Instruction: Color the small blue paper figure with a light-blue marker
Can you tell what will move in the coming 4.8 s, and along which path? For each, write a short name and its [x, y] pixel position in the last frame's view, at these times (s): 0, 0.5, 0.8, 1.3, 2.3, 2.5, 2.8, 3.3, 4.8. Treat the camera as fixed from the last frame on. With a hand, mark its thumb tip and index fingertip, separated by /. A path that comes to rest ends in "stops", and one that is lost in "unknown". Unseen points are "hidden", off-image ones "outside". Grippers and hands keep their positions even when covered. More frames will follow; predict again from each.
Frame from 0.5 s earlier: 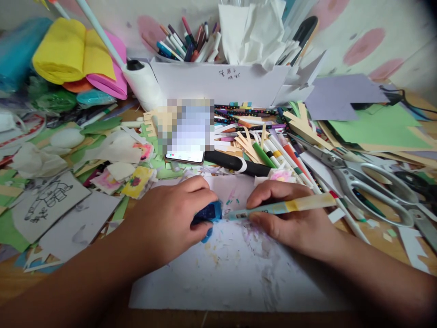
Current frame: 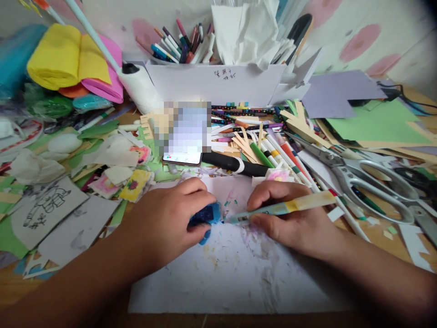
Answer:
small blue paper figure: [207, 216] [207, 215] [208, 215] [208, 215] [208, 215] [208, 215] [207, 214] [207, 213] [209, 205]
light-blue marker with yellowish barrel: [280, 209] [278, 204] [279, 204] [281, 206] [280, 199] [281, 200] [282, 199] [282, 198] [279, 195]
left hand: [203, 220]/[212, 210] [202, 220]/[214, 208] [204, 219]/[214, 208] [204, 220]/[214, 207] [204, 218]/[215, 208] [203, 218]/[215, 208] [203, 219]/[215, 208] [201, 219]/[213, 206] [209, 219]/[210, 200]
right hand: [251, 216]/[254, 217] [252, 211]/[255, 214] [253, 212]/[256, 215] [253, 215]/[256, 218] [253, 204]/[256, 209] [254, 203]/[259, 208] [257, 201]/[264, 208] [255, 202]/[260, 206] [255, 206]/[263, 211]

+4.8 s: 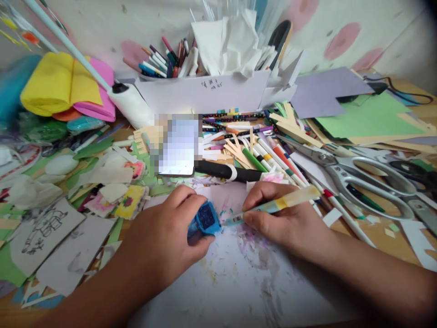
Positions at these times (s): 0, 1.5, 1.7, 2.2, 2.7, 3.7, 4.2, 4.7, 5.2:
left hand: [206, 235]/[207, 214] [203, 233]/[209, 207] [204, 234]/[211, 211] [163, 180]/[161, 164] [164, 172]/[163, 154] [165, 188]/[168, 179] [166, 188]/[165, 166] [154, 180]/[154, 162] [164, 186]/[165, 166]
right hand: [248, 220]/[256, 224] [250, 215]/[255, 218] [248, 218]/[253, 222] [250, 209]/[254, 214] [250, 210]/[252, 216] [245, 210]/[250, 215] stops

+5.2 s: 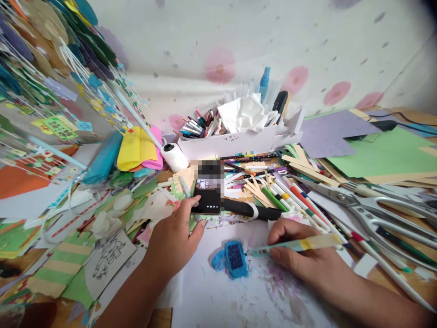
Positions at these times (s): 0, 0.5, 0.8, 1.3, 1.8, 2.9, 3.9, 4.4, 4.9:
left hand: [198, 219]/[198, 201] [200, 218]/[197, 200] [211, 238]/[211, 222] [233, 273]/[234, 234] [236, 270]/[237, 243] [232, 270]/[241, 244] [230, 273]/[242, 248] [230, 271]/[242, 247] [227, 272]/[236, 236]
right hand: [270, 247]/[275, 253] [270, 248]/[275, 254] [271, 248]/[275, 254] [272, 249]/[281, 253] [273, 254]/[280, 259] [272, 242]/[278, 249] [274, 239]/[280, 246] [274, 237]/[277, 244] [275, 238]/[281, 245]

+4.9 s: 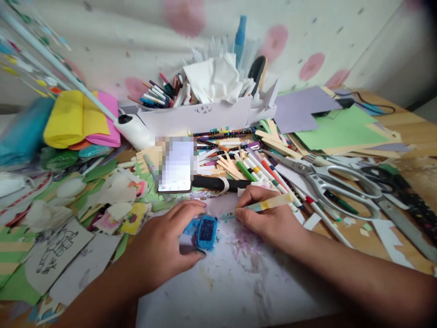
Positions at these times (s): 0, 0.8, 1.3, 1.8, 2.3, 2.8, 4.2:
small blue paper figure: [204, 231] [200, 242] outside [235, 278] [229, 255] [236, 237] [180, 237]
light-blue marker with yellowish barrel: [259, 206] [262, 224] [249, 248] [250, 247] [250, 247] [250, 247] hidden
left hand: [196, 245]/[205, 212] [188, 242]/[187, 238] [211, 298]/[191, 273] [247, 292]/[230, 244] [210, 238]/[213, 233] [197, 243]/[198, 234] [187, 272]/[181, 203]
right hand: [240, 209]/[244, 214] [245, 234]/[228, 226] [246, 251]/[221, 237] [244, 298]/[241, 260] [238, 269]/[240, 250] [268, 247]/[251, 263] [234, 254]/[227, 235]

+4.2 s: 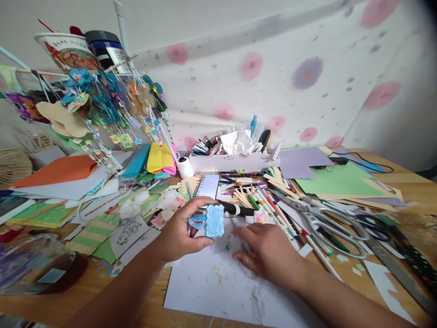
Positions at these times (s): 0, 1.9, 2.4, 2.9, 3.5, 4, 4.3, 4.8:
small blue paper figure: [212, 220] [211, 239] [213, 238] [212, 243] [211, 237] [210, 236] [208, 234] [205, 232]
light-blue marker with yellowish barrel: hidden [249, 245] [230, 255] [233, 252] [236, 253] [242, 258] [261, 252] [264, 261]
left hand: [212, 240]/[214, 203] [208, 261]/[225, 228] [208, 261]/[223, 230] [206, 268]/[222, 232] [207, 260]/[222, 226] [206, 260]/[221, 224] [207, 256]/[221, 223] [203, 248]/[216, 220]
right hand: [239, 250]/[236, 238] [245, 263]/[230, 248] [246, 274]/[228, 256] [246, 282]/[231, 240] [248, 269]/[233, 255] [249, 266]/[233, 256] [252, 261]/[237, 253] [255, 259]/[239, 249]

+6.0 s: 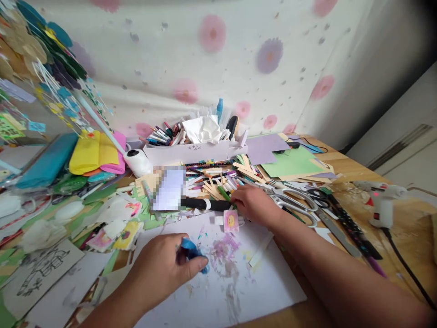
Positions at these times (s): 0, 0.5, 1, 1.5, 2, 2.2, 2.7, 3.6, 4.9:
small blue paper figure: [192, 252] [202, 257] [203, 261] [203, 261] [203, 261] [203, 261] [203, 261] [209, 258] [202, 262]
light-blue marker with yellowish barrel: hidden hidden hidden [228, 207] [214, 233] [216, 239] [217, 229] [216, 195] [216, 195]
small translucent marker cap: hidden hidden hidden [174, 234] [182, 239] [190, 247] [190, 232] hidden hidden
left hand: [201, 256]/[186, 263] [192, 284]/[191, 262] [169, 248]/[181, 244] [183, 237]/[189, 237] [187, 240]/[175, 252] [191, 253]/[175, 258] [190, 243]/[181, 239] [205, 285]/[196, 261] [203, 257]/[193, 269]
right hand: [239, 201]/[235, 206] [241, 205]/[236, 206] [251, 190]/[244, 189] [236, 208]/[222, 201] [225, 235]/[206, 232] [220, 241]/[206, 240] [224, 223]/[212, 223] [240, 209]/[231, 205] [210, 235]/[208, 237]

